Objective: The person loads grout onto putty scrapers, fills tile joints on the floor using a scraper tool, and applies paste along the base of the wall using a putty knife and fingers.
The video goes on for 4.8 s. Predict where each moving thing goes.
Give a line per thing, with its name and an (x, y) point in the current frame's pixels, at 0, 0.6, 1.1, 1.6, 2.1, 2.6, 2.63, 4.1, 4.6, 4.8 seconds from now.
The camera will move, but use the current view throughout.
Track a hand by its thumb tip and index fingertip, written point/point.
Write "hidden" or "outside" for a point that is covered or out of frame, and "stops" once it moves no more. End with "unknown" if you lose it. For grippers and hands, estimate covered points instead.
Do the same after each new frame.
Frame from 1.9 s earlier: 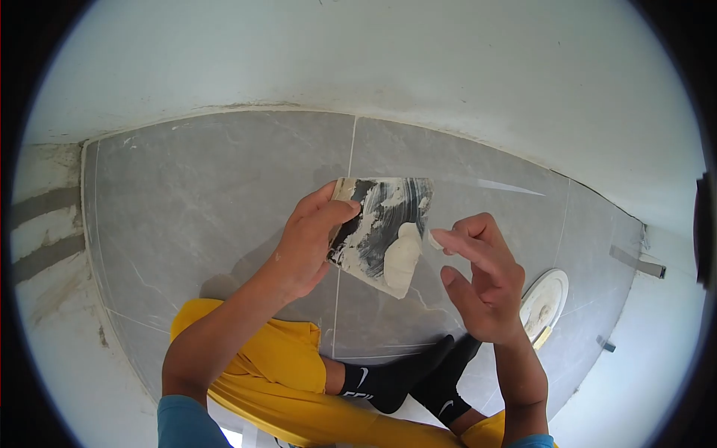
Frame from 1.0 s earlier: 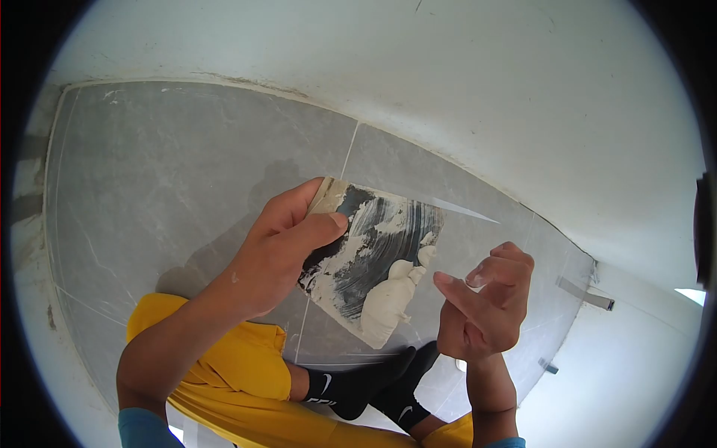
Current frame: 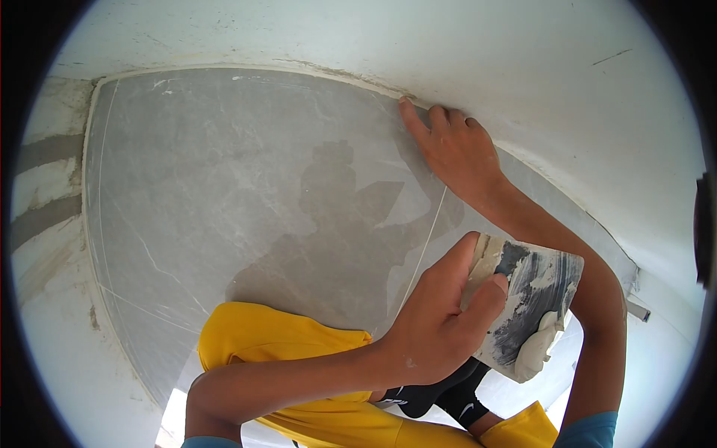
metal putty scraper with paste: (523, 304) (524, 302) (524, 299) (525, 301) (521, 296) (504, 274) (504, 274) (500, 255) (514, 283) (514, 282)
left hand: (507, 281)/(496, 277) (509, 278)/(497, 274) (507, 270)/(501, 258) (504, 273)/(498, 268) (501, 262)/(504, 258) (487, 241)/(497, 235) (487, 242)/(496, 235) (481, 236)/(489, 225) (497, 261)/(501, 251) (495, 258)/(501, 250)
right hand: (438, 138)/(409, 103) (440, 139)/(403, 101) (424, 129)/(380, 95) (488, 159)/(455, 122) (510, 172)/(482, 135) (555, 305)/(554, 281) (554, 303)/(552, 280) (538, 242)/(533, 210) (507, 170)/(488, 137) (526, 183)/(508, 150)

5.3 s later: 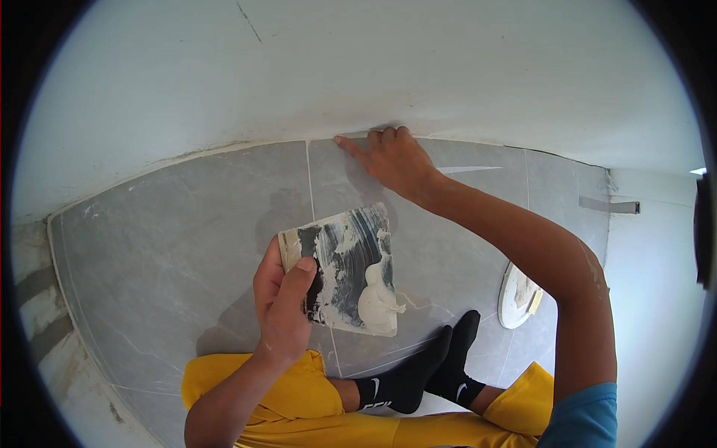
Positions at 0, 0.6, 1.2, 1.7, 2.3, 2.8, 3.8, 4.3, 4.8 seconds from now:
metal putty scraper with paste: (343, 270) (357, 270) (354, 274) (345, 267) (298, 228) (292, 230) (321, 256) (329, 265) (327, 259)
left hand: (304, 258)/(316, 241) (326, 257)/(343, 238) (323, 257)/(342, 241) (313, 250)/(329, 231) (271, 218)/(281, 193) (260, 223)/(274, 194) (297, 240)/(318, 222) (304, 244)/(323, 230) (303, 240)/(321, 223)
right hand: (384, 157)/(345, 135) (436, 298)/(413, 269) (433, 312)/(403, 302) (420, 283)/(398, 272) (408, 156)/(427, 145) (410, 157)/(429, 142) (412, 282)/(393, 256) (394, 316)/(365, 271) (421, 285)/(397, 259)

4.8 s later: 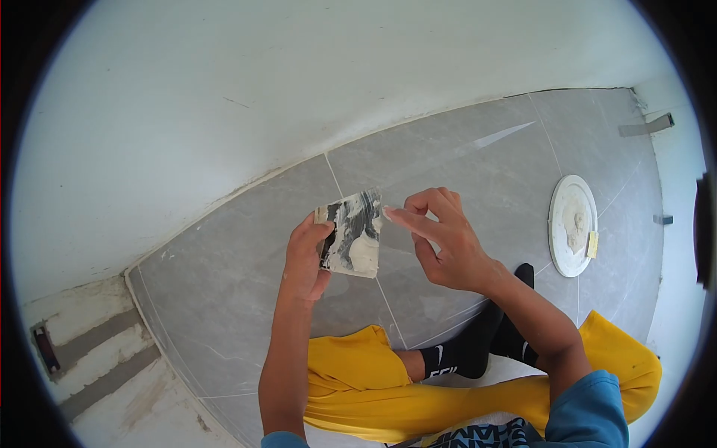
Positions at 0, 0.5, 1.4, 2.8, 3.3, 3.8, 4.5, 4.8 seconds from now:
metal putty scraper with paste: (351, 233) (337, 225) (336, 225) (332, 230) (392, 273) (473, 209) (520, 171) (507, 173)
left hand: (327, 222)/(341, 208) (316, 216)/(326, 202) (315, 216)/(324, 200) (308, 224)/(320, 210) (363, 255)/(378, 236) (456, 192)/(458, 180) (516, 150)/(507, 149) (503, 152)/(491, 149)
right hand: (428, 235)/(390, 215) (454, 142)/(454, 128) (456, 127)/(465, 110) (375, 204)/(356, 154) (518, 279)/(455, 250) (558, 235)/(521, 197) (572, 197)/(572, 168) (556, 189)/(552, 164)

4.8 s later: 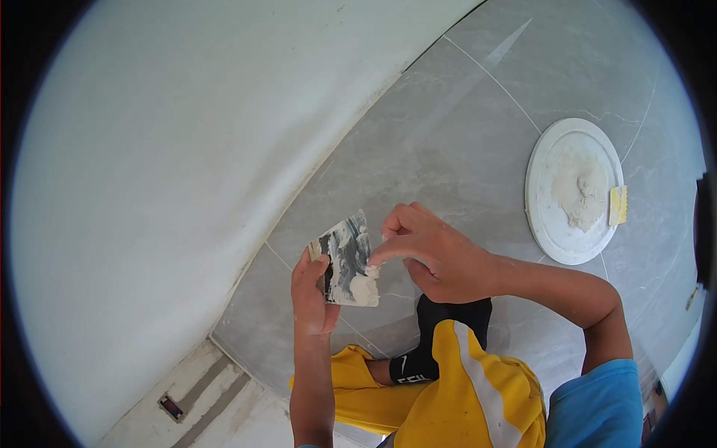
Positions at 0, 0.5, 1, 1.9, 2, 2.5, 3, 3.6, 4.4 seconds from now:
metal putty scraper with paste: (347, 261) (309, 266) (311, 273) (312, 280) (317, 275) (327, 256) (328, 260) (308, 262) (306, 271)
left hand: (321, 256)/(332, 234) (294, 261)/(300, 254) (295, 269)/(300, 264) (296, 277)/(302, 268) (300, 272)/(306, 263) (317, 256)/(324, 254) (303, 255)/(313, 237) (292, 262)/(300, 243) (291, 271)/(298, 253)
right hand: (418, 260)/(375, 254) (412, 100)/(409, 83) (380, 125)/(383, 104) (387, 121)/(395, 92) (376, 147)/(379, 118) (389, 266)/(345, 213) (385, 245)/(340, 237) (399, 139)/(392, 116) (401, 105)/(405, 78)

